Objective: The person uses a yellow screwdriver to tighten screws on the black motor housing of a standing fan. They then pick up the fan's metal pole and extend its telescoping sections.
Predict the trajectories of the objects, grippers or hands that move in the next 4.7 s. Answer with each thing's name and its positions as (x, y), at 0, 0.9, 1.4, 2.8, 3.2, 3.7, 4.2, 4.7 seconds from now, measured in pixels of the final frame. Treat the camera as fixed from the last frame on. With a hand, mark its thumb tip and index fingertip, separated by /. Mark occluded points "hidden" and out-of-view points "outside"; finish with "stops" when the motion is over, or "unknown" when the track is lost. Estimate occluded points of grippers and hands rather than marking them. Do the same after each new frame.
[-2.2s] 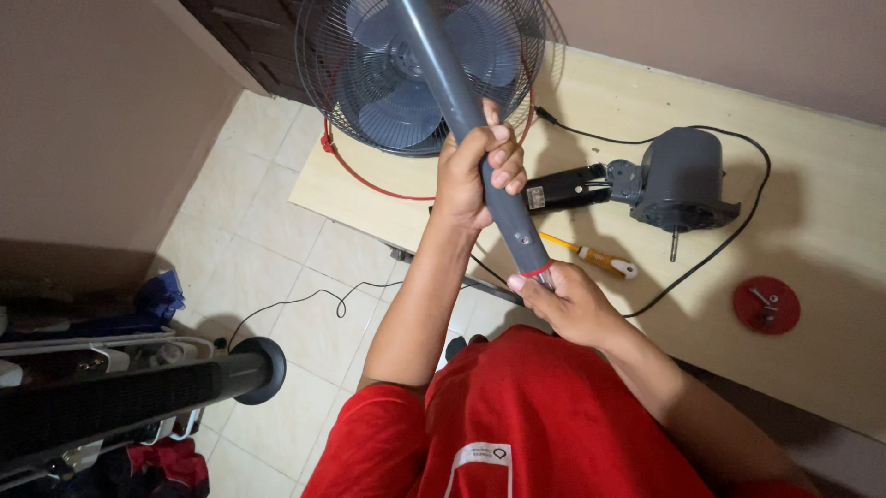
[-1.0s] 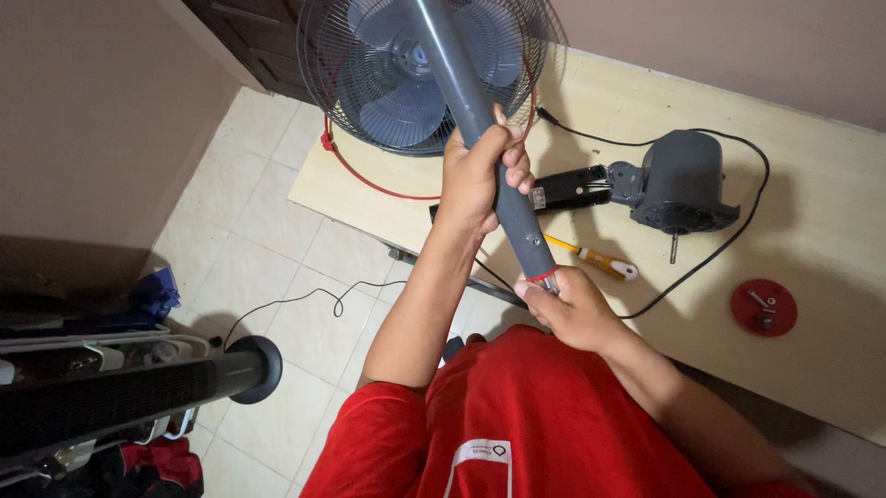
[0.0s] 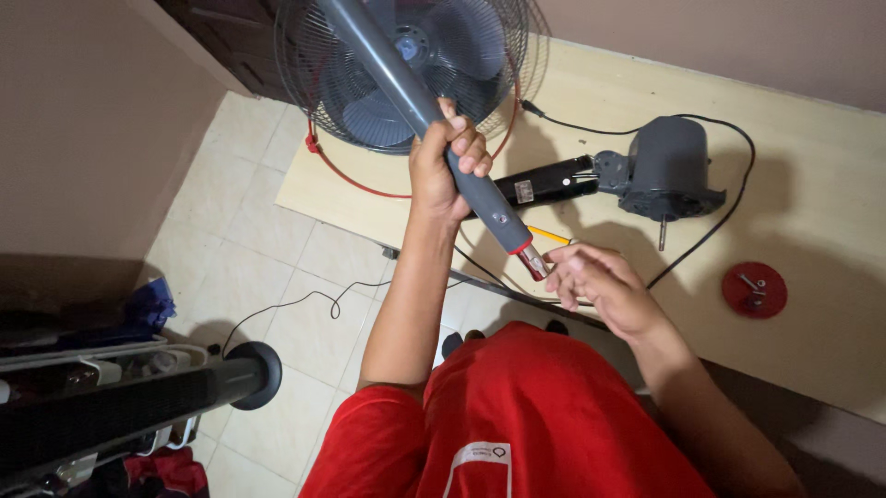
grey telescoping fan pole with chrome inner tube: (440, 136) (445, 146) (455, 164) (375, 137) (362, 131) (388, 126) (408, 117) (386, 123)
left hand: (458, 120)/(449, 112) (472, 136)/(458, 133) (477, 150)/(465, 146) (362, 92)/(359, 93) (338, 72)/(332, 73) (369, 64)/(363, 65) (395, 57)/(390, 57) (358, 58)/(355, 61)
right hand: (575, 259)/(550, 262) (571, 258)/(555, 247) (575, 263)/(559, 255) (524, 332)/(535, 339) (544, 341)/(564, 342) (529, 336)/(542, 345) (526, 301)/(541, 314) (585, 290)/(552, 317)

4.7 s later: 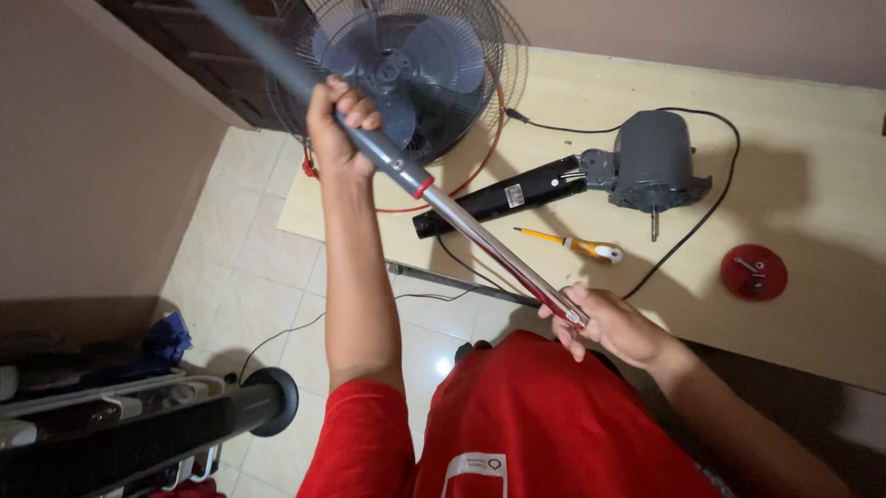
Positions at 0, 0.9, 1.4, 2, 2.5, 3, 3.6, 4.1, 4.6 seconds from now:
grey telescoping fan pole with chrome inner tube: (365, 138) (357, 147) (382, 158) (477, 178) (473, 196) (466, 203) (448, 230) (424, 232) (418, 236)
small grey locking knob screw: (753, 285) (753, 285) (753, 285) hidden hidden (750, 276) (518, 247) (472, 242) (458, 261)
left hand: (335, 80)/(333, 83) (319, 102)/(314, 104) (342, 122)/(341, 127) (448, 159)/(462, 161) (440, 177)/(457, 182) (433, 185)/(448, 190) (428, 200)/(443, 212) (399, 199)/(417, 209) (396, 194)/(409, 212)
right hand: (576, 284)/(547, 314) (593, 276)/(584, 290) (632, 246)/(623, 265) (803, 218)/(771, 219) (725, 290)/(750, 285) (763, 267)/(750, 258) (526, 262)/(524, 246) (489, 249)/(492, 242) (475, 266)/(477, 261)

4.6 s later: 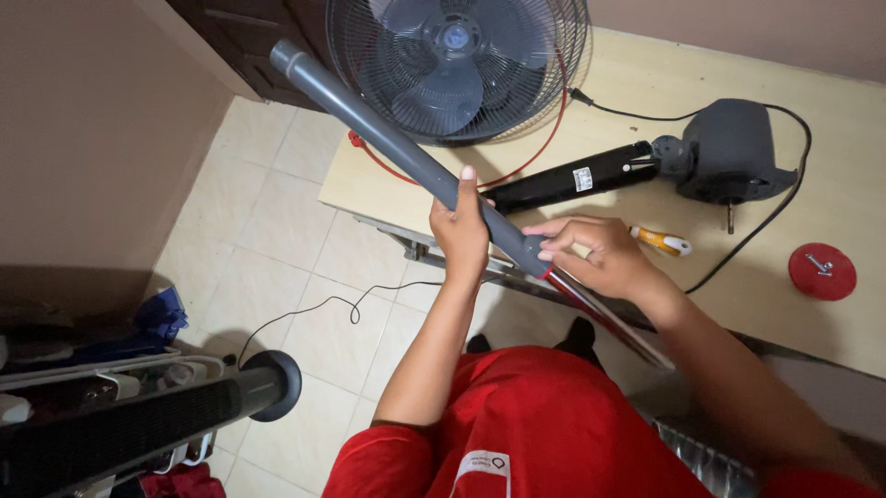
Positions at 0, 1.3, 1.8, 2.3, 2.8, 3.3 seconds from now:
small grey locking knob screw: (536, 246) (540, 227) (535, 222) stops
left hand: (466, 170)/(473, 191) (450, 166)/(470, 185) (444, 166)/(462, 184) stops
right hand: (547, 253)/(549, 247) (533, 235)/(549, 224) (523, 227)/(545, 220) (518, 227)/(543, 218) (523, 230)/(543, 220) (526, 234)/(543, 221)

